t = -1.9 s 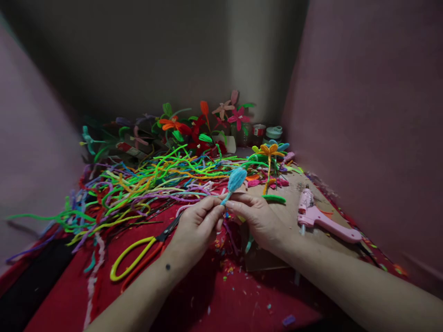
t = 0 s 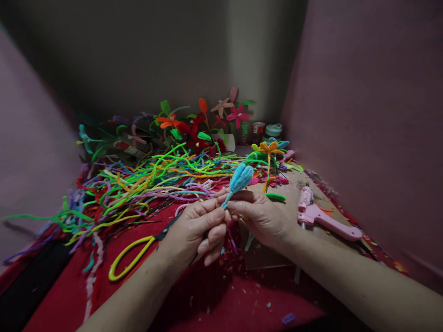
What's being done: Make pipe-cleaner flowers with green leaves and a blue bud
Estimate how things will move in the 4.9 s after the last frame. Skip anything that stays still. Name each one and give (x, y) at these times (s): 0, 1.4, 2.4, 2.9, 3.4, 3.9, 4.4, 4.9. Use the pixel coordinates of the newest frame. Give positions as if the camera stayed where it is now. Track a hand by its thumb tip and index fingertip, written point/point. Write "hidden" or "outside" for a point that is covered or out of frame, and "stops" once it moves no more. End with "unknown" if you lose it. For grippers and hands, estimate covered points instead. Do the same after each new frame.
right hand: (227, 207)/(225, 207) (228, 204)/(228, 209) (227, 203)/(217, 199) (227, 203)/(222, 205) (227, 204)/(222, 204) (227, 203)/(218, 199) (228, 205)/(220, 204) (227, 205)/(222, 204)

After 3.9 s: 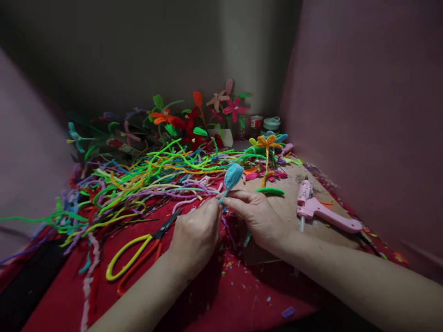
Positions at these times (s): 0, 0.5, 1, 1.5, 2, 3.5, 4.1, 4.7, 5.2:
left hand: (220, 212)/(220, 221) (226, 204)/(223, 221) (224, 205)/(228, 218) (224, 212)/(223, 209) (221, 209)/(224, 209) (224, 205)/(222, 220) (226, 209)/(227, 215) (222, 211)/(226, 204) (219, 204)/(224, 211)

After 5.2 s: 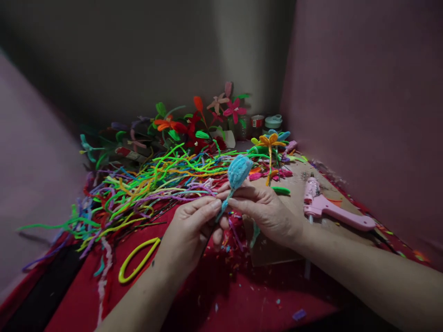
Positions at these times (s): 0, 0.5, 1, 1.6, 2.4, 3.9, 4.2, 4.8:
blue pipe-cleaner flower bud: (238, 173) (238, 180) (238, 185) (237, 180) (240, 176) (243, 181) (239, 179) (241, 178)
left hand: (223, 205)/(228, 212) (219, 217)/(226, 214) (217, 223)/(221, 216) (218, 221)/(226, 211) (226, 213)/(232, 201) (227, 214)/(231, 211) (223, 211)/(228, 209) (227, 206)/(224, 216)
right hand: (230, 203)/(219, 195) (228, 212)/(216, 203) (229, 218)/(215, 207) (228, 214)/(218, 206) (227, 203)/(220, 197) (227, 198)/(221, 201) (227, 200)/(218, 203) (226, 203)/(217, 203)

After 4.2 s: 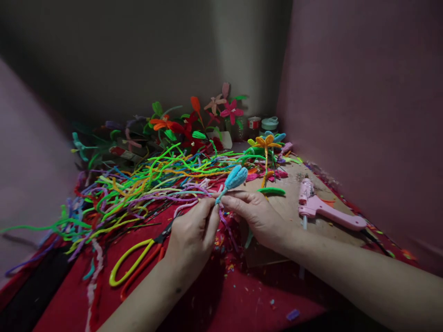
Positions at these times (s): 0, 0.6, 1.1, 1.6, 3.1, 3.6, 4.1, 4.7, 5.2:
left hand: (218, 211)/(223, 210) (222, 206)/(219, 217) (225, 208)/(225, 219) (219, 217)/(226, 214) (222, 217)/(230, 214) (221, 209)/(226, 217) (221, 209)/(225, 218) (221, 213)/(225, 218) (223, 207)/(229, 218)
right hand: (222, 200)/(214, 203) (222, 203)/(212, 203) (225, 200)/(214, 199) (222, 201)/(214, 207) (223, 206)/(223, 209) (223, 205)/(215, 202) (225, 205)/(218, 203) (223, 205)/(218, 206) (224, 203)/(215, 197)

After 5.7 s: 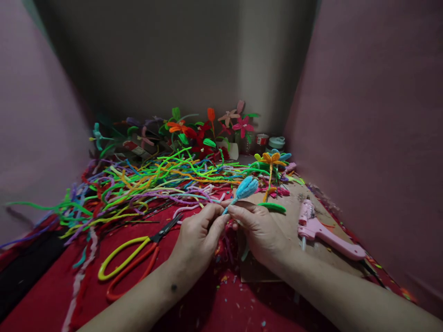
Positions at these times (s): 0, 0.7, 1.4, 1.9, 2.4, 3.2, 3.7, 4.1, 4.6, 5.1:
blue pipe-cleaner flower bud: (245, 189) (244, 186) (241, 188) (240, 184) (239, 183) (238, 175) (236, 182) (237, 184) (240, 187) (240, 188)
left hand: (228, 217)/(228, 224) (226, 211)/(226, 219) (226, 219)/(231, 223) (228, 211)/(226, 226) (231, 218)/(234, 223) (229, 201)/(229, 214) (220, 209)/(224, 218) (222, 212)/(226, 223) (226, 212)/(224, 221) (225, 211)/(222, 219)

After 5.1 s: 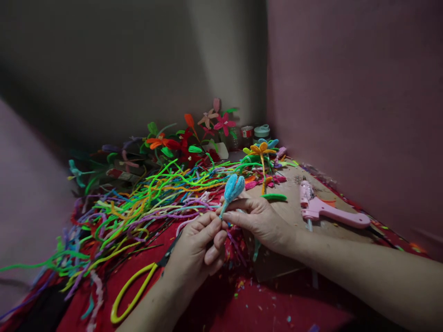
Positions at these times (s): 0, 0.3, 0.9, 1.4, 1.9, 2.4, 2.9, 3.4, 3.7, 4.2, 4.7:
left hand: (224, 218)/(224, 226) (224, 219)/(227, 228) (228, 224)/(230, 229) (227, 221)/(228, 229) (225, 218)/(227, 230) (225, 222)/(228, 234) (226, 225)/(228, 223) (223, 219)/(222, 228) (227, 224)/(226, 224) (227, 223)/(227, 228) (225, 230)/(227, 224)
right hand: (225, 216)/(218, 215) (225, 217)/(220, 218) (225, 217)/(223, 212) (222, 216)/(224, 218) (223, 218)/(227, 223) (224, 222)/(223, 220) (223, 217)/(223, 217) (223, 218)/(218, 220) (226, 213)/(224, 216) (225, 215)/(224, 218) (224, 217)/(221, 218)

